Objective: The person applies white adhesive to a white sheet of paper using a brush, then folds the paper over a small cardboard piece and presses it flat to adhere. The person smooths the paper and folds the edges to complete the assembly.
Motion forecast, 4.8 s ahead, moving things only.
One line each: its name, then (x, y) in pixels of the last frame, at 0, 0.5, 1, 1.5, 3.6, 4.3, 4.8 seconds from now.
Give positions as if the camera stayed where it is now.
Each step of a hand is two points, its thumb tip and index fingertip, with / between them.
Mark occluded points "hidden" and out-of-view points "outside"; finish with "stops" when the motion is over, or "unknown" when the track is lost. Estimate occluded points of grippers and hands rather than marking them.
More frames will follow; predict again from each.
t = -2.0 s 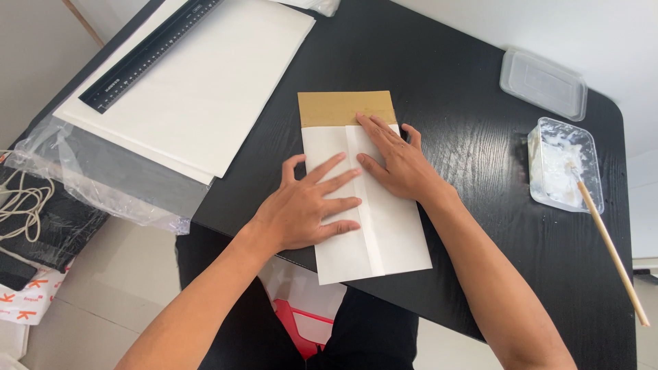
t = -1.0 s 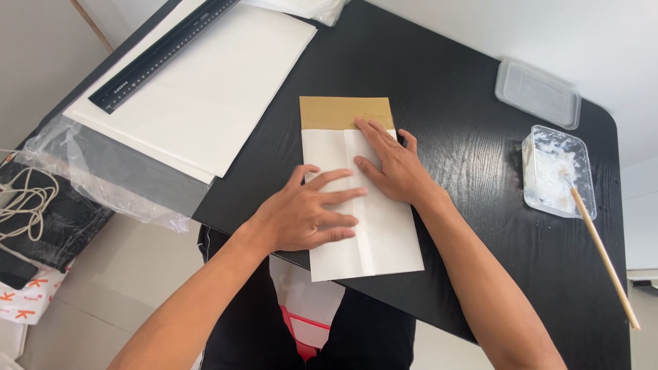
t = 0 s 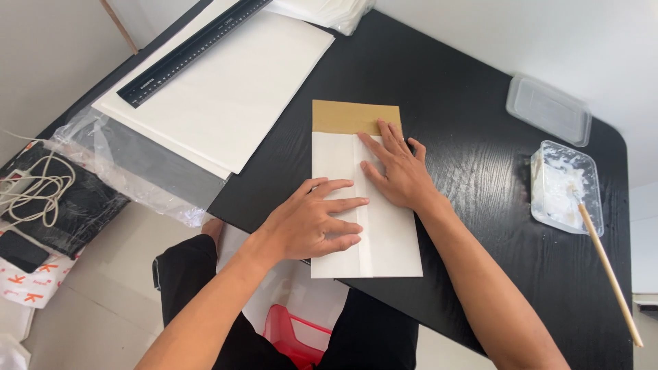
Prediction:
left hand: (364, 242)/(359, 233) (364, 259)/(361, 247) (362, 270)/(369, 243) (364, 268)/(354, 251) (347, 210)/(351, 204) stops
right hand: (362, 163)/(359, 137) (364, 163)/(362, 137) (364, 161)/(364, 137) (372, 156)/(371, 133) (268, 347)/(261, 347) (336, 304)/(350, 269) (326, 299)/(343, 277)

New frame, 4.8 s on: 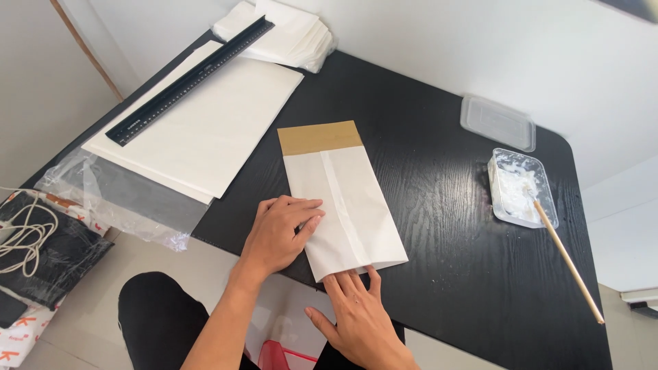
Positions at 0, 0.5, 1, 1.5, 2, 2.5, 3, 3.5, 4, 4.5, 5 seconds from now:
white paper sleeve wrapped around brown cardboard: (339, 198) (337, 192) (337, 190) (337, 188) (338, 188) (336, 187) (326, 186) (325, 184) (327, 185) (332, 191) (332, 190)
left hand: (318, 216)/(325, 215) (313, 216)/(317, 221) (306, 228)/(306, 216) (356, 225)/(349, 222) (391, 221)/(384, 210) (318, 210)/(316, 220) (310, 216)/(312, 218) (303, 205)/(305, 206) stops
right hand: (307, 305)/(323, 283) (309, 292)/(317, 266) (306, 296)/(316, 262) (306, 293)/(318, 271) (307, 291)/(319, 273) (305, 289)/(319, 254) (307, 282)/(324, 233) (353, 265)/(363, 220) (381, 213)/(370, 199) (378, 217)/(373, 206) (382, 256)/(362, 243)

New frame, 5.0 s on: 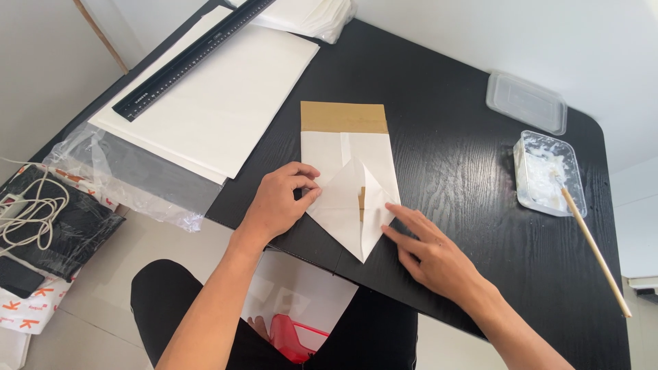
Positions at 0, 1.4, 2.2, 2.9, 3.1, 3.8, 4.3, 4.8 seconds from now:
white paper sleeve wrapped around brown cardboard: (351, 177) (349, 176) (348, 176) (351, 192) (349, 196) (348, 201) stops
left hand: (322, 189)/(319, 192) (312, 206)/(315, 195) (312, 206)/(319, 189) (328, 201)/(332, 207) (330, 205)/(337, 206) (334, 202)/(337, 198) (368, 194)/(377, 196) (400, 206)/(398, 204)
right hand: (401, 246)/(380, 232) (409, 210)/(384, 195) (406, 213)/(388, 188) (392, 215)/(380, 203) (392, 219)/(378, 202) (390, 219)/(384, 211) (390, 223)/(385, 213) (390, 225)/(393, 220)

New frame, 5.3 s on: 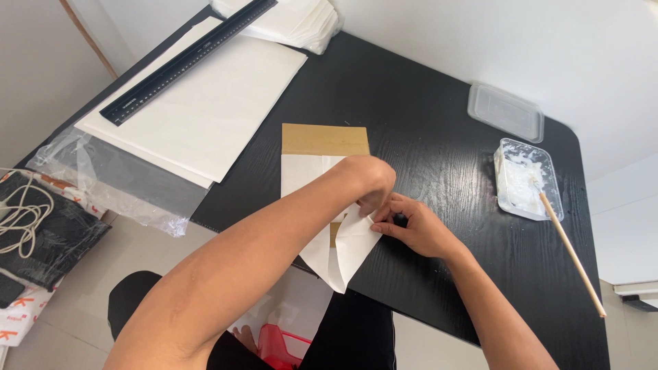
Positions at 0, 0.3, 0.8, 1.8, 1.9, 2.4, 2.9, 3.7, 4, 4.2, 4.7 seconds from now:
white paper sleeve wrapped around brown cardboard: (331, 203) (320, 195) (323, 202) stops
left hand: (361, 212)/(360, 206) (348, 203)/(350, 202) (351, 208)/(354, 202) (337, 195)/(351, 190) (340, 199)/(354, 193) (348, 195)/(350, 201) (357, 201)/(355, 197) (336, 171)/(330, 177) (289, 222)/(293, 219) (294, 223)/(298, 223) (299, 212)/(304, 205)

